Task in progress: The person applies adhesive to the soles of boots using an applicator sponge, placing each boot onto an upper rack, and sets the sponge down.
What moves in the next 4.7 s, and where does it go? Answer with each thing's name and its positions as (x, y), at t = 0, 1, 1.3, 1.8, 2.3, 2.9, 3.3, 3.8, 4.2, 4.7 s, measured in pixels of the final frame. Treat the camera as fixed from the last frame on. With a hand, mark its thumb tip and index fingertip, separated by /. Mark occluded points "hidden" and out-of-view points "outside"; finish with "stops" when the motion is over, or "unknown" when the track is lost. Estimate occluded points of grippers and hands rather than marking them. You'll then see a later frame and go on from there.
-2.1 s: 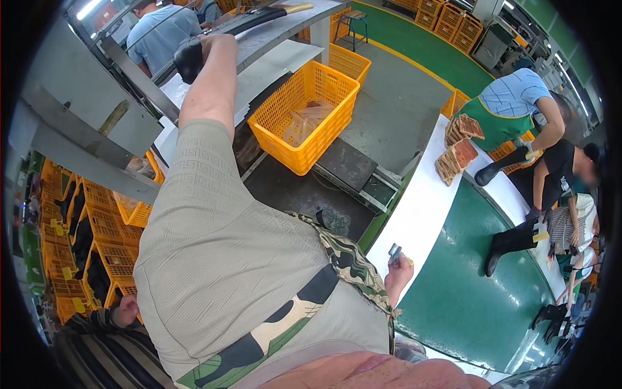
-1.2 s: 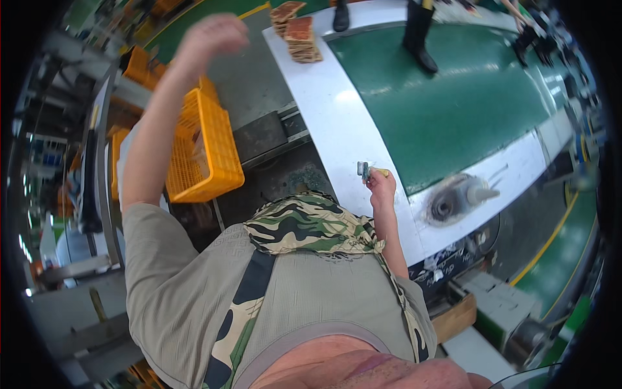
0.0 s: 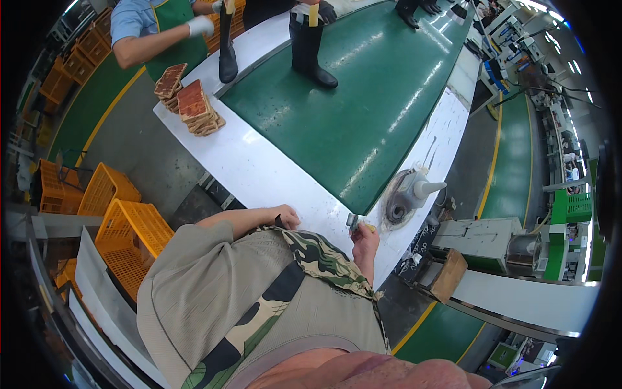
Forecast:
yellow-handled applicator sponge: (357, 223) (362, 227) (369, 225) (361, 226) (361, 225) (335, 225) (316, 224) (325, 228) (343, 241) (339, 236)
left hand: (300, 223)/(298, 225) (306, 230)/(302, 226) (319, 223)/(316, 224) (306, 230)/(304, 230) (303, 237)/(302, 237) (246, 262)/(244, 265) (245, 276)/(241, 277) (252, 275)/(248, 275) (266, 281)/(263, 280) (273, 286)/(268, 285)
right hand: (362, 223)/(363, 224) (367, 227)/(366, 228) (373, 225)/(373, 226) (366, 224)/(367, 225) (365, 225)/(365, 226) (340, 221)/(342, 223) (321, 221)/(322, 222) (329, 226)/(330, 226) (348, 237)/(349, 240) (344, 232)/(344, 233)

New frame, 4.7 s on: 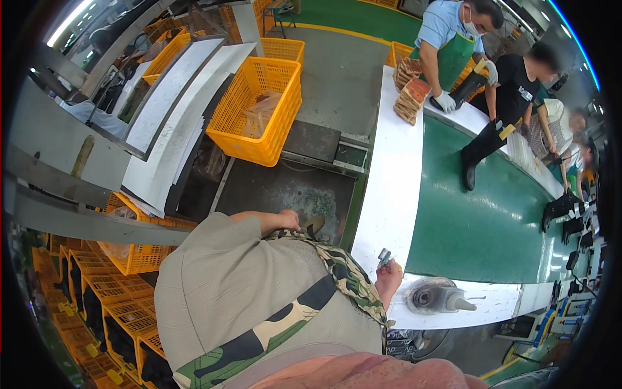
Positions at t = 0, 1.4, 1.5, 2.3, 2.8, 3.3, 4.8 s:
black boot with yellow tag: (466, 89) (466, 89) (466, 89) (466, 89) (419, 171) (422, 166) (445, 175)
yellow-handled applicator sponge: (387, 259) (386, 276) (387, 279) (385, 295) (390, 287) (388, 286) (408, 298)
left hand: (298, 231)/(296, 227) (315, 230)/(315, 222) (325, 228)/(328, 218) (373, 211)/(386, 207) (418, 189)/(428, 190) (429, 183)/(431, 182) (461, 181)/(467, 180)
right hand: (393, 260)/(391, 262) (390, 277)/(389, 279) (391, 280)/(390, 282) (389, 296)/(387, 297) (394, 290)/(391, 291) (392, 290)/(389, 292) (409, 301)/(408, 302)

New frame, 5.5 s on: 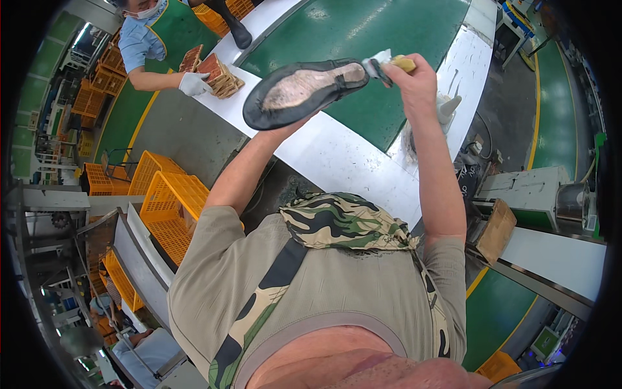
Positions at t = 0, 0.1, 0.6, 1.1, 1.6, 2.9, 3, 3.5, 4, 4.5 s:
black boot with yellow tag: (301, 94) (303, 103) (307, 115) (315, 121) (326, 181) (277, 197) (277, 196) (279, 192) (255, 194) (148, 181)
yellow-handled applicator sponge: (387, 64) (381, 63) (362, 82) (349, 89) (346, 100) (302, 170) (306, 180) (329, 174) (320, 161) (322, 123)
left hand: (330, 94)/(331, 77) (341, 102)/(344, 79) (347, 119)/(351, 91) (339, 131)/(341, 107) (321, 194)/(341, 168) (274, 216)/(289, 182) (271, 216)/(286, 184) (271, 211)/(283, 178) (270, 197)/(265, 176) (118, 215)/(117, 205)
right hand: (386, 63)/(396, 64) (380, 61)/(389, 62) (361, 80)/(369, 78) (346, 90)/(355, 83) (346, 106)/(356, 96) (303, 174)/(311, 164) (309, 184)/(317, 173) (330, 180)/(338, 173) (319, 159)/(323, 154) (325, 119)/(326, 120)

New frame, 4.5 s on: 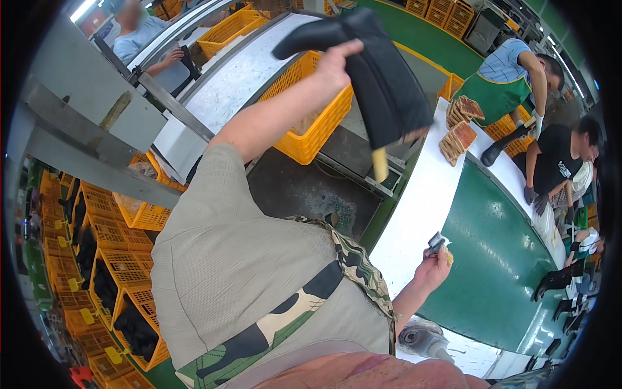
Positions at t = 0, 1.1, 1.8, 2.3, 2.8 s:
black boot with yellow tag: (374, 73) (280, 34) hidden hidden hidden
yellow-handled applicator sponge: (439, 246) (405, 251) (395, 346) (391, 340) (391, 340)
left hand: (358, 44)/(363, 42) (271, 34)/(275, 33) (360, 257)/(363, 252) (353, 263)/(355, 255) (353, 257)/(354, 250)
right hand: (444, 249)/(443, 250) (411, 254)/(412, 254) (396, 348)/(392, 349) (383, 346)/(380, 346) (377, 377)/(374, 380)

